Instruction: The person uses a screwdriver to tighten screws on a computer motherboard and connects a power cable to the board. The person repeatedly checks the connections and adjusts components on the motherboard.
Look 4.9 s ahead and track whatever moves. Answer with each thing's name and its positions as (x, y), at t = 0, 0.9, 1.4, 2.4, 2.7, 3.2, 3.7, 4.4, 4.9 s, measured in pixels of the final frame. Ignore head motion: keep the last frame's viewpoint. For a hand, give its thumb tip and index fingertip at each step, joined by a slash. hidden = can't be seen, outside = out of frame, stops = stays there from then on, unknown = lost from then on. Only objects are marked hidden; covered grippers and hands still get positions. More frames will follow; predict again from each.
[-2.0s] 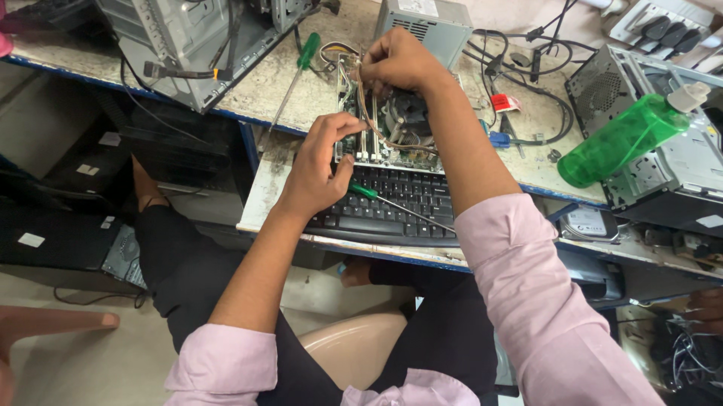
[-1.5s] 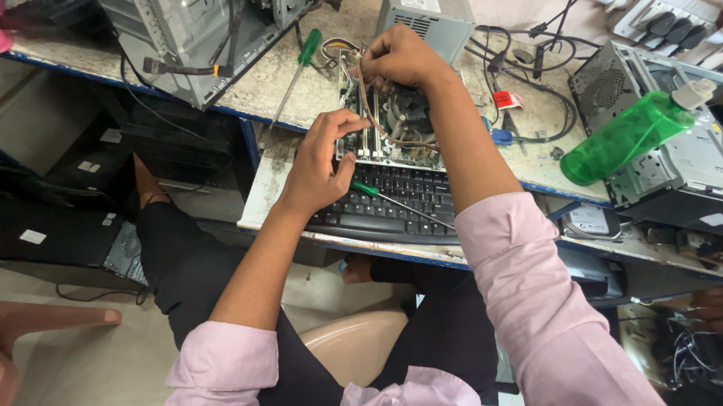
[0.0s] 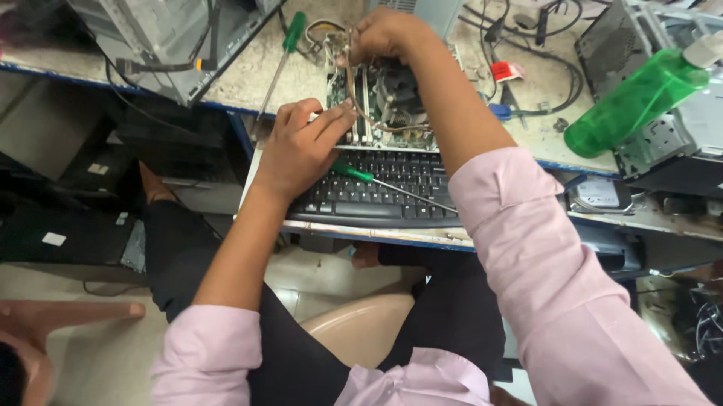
long green-handled screwdriver: (391, 187) (391, 187) (391, 187) (391, 187) (391, 187) (391, 187) (391, 187) (398, 198) (358, 194)
black power cable with plug: (494, 32) (494, 32) (500, 25) outside outside outside outside outside outside
left hand: (335, 142)/(353, 113) (345, 138)/(347, 112) (347, 98)/(342, 77) outside outside outside outside (400, 207)/(400, 194) (354, 179)/(379, 168)
right hand: (345, 65)/(358, 56) (371, 40)/(362, 37) (497, 38)/(483, 30) (465, 0)/outside (465, 2)/outside outside (463, 6)/outside (478, 8)/outside (466, 20)/(476, 2)

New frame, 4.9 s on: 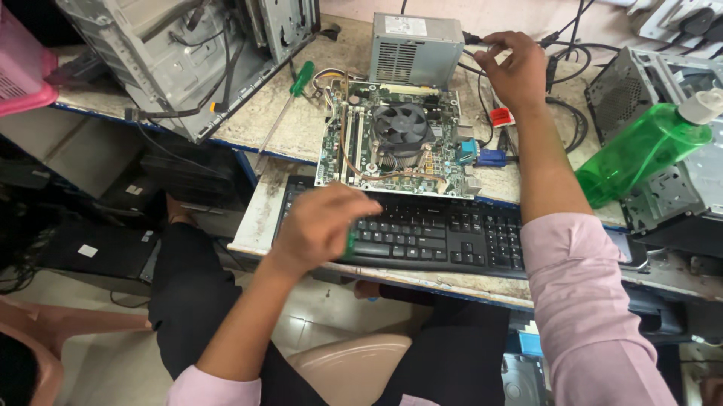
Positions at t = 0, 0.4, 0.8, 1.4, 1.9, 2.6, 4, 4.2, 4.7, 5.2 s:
long green-handled screwdriver: (348, 231) (260, 201) (218, 184) (225, 178) (231, 181) (233, 185) (269, 121) (270, 121) (275, 122) (284, 109)
left hand: (345, 215)/(368, 206) (271, 164)/(274, 143) (267, 142)/(285, 142) (280, 146)/(294, 160) (284, 150)/(294, 161) (268, 145)/(280, 162) (313, 159)/(301, 163) (310, 157)/(304, 160) (306, 156)/(314, 172) (309, 160)/(305, 172)
right hand: (478, 57)/(488, 41) (472, 58)/(484, 41) (471, 59)/(483, 41) (470, 58)/(482, 41) (470, 58)/(482, 41) (473, 56)/(484, 40) (483, 57)/(491, 52) (482, 57)/(489, 52) (481, 60)/(491, 58) (479, 55)/(486, 53)

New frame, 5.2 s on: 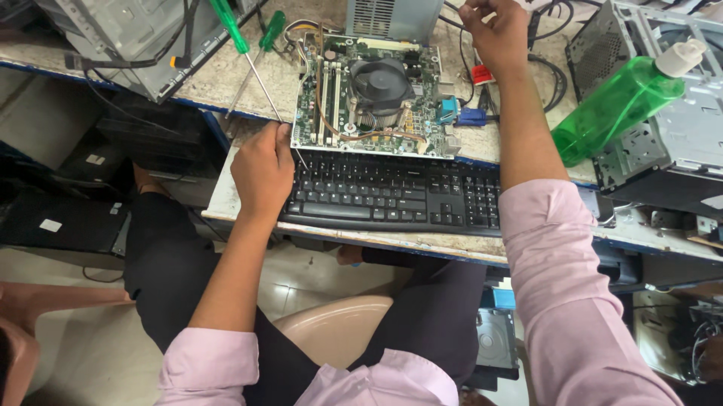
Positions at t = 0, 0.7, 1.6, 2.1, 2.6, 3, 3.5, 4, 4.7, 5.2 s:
long green-handled screwdriver: (254, 70) (234, 102) (287, 126) (261, 123) (205, 123) (287, 97) (252, 84) (229, 91) (254, 95) (271, 83)
left hand: (284, 126)/(281, 139) (275, 132)/(253, 118) (279, 132)/(285, 124) (261, 123)/(252, 119) (219, 132)/(211, 136) (290, 135)/(274, 116) (257, 122)/(240, 99) (258, 118)/(260, 104) (274, 124)/(284, 128) (278, 123)/(277, 95)

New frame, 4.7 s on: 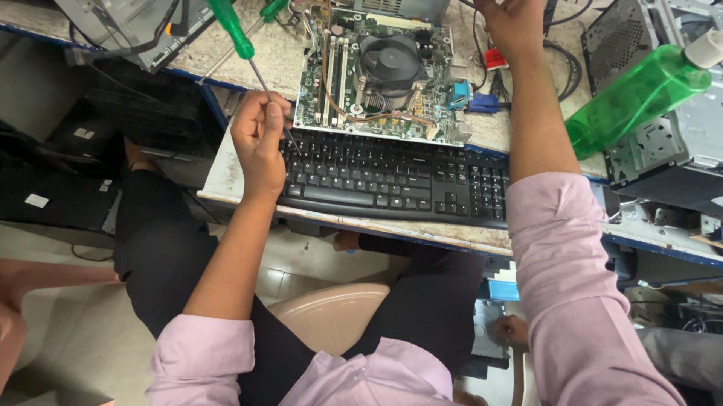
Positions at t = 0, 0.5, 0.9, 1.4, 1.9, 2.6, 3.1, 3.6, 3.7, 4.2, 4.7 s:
long green-handled screwdriver: (255, 70) (273, 57) (280, 56) (291, 53) (316, 52) (273, 54) (285, 57) stops
left hand: (276, 103)/(287, 107) (280, 102)/(280, 71) (282, 102)/(280, 73) (301, 112)/(293, 82) (285, 112)/(291, 83) (291, 113)/(294, 98) (293, 119)/(292, 106) (289, 105)/(290, 114) (288, 103)/(288, 115) (286, 103)/(288, 116) (273, 97)/(286, 126)
right hand: outside outside outside outside/(486, 6) stops

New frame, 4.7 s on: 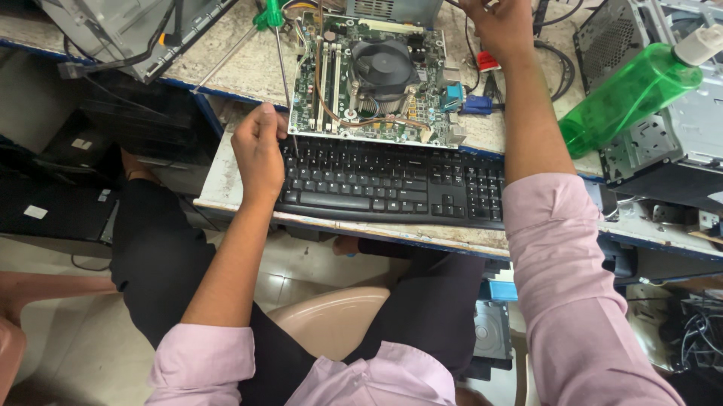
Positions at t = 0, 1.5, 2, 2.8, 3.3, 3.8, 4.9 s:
long green-handled screwdriver: (281, 61) (278, 59) (261, 62) (262, 63) (270, 69) (274, 65) (282, 59)
left hand: (268, 104)/(282, 132) (265, 106)/(287, 135) (264, 105)/(284, 139) (265, 106)/(284, 136) (257, 107)/(279, 147) (260, 108)/(286, 143) (275, 108)/(292, 131)
right hand: outside outside outside (460, 0)/outside (461, 1)/outside (460, 2)/outside (468, 5)/(477, 14)

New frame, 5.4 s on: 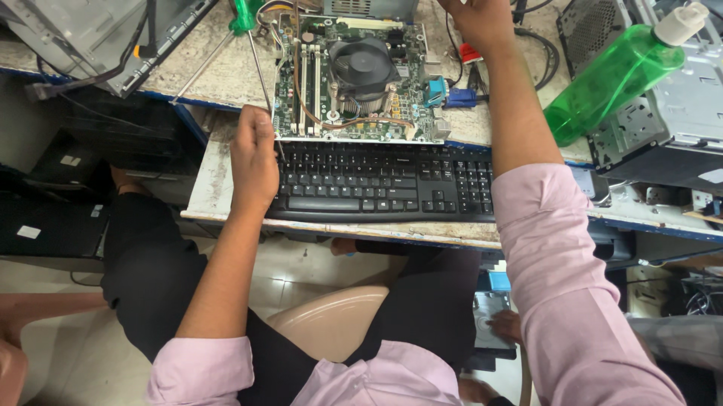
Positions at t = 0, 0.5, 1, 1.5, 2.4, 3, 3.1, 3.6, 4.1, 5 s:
long green-handled screwdriver: (258, 62) (256, 61) (252, 60) (252, 58) (248, 62) (217, 63) (225, 64) (233, 67) (244, 69) (227, 64)
left hand: (261, 113)/(271, 126) (261, 112)/(268, 122) (259, 116)/(267, 121) (273, 137)/(268, 112) (253, 116)/(250, 98) (243, 113)/(247, 104) (244, 114)/(250, 105) (251, 116)/(252, 107) (260, 117)/(253, 112) (255, 114)/(253, 108)

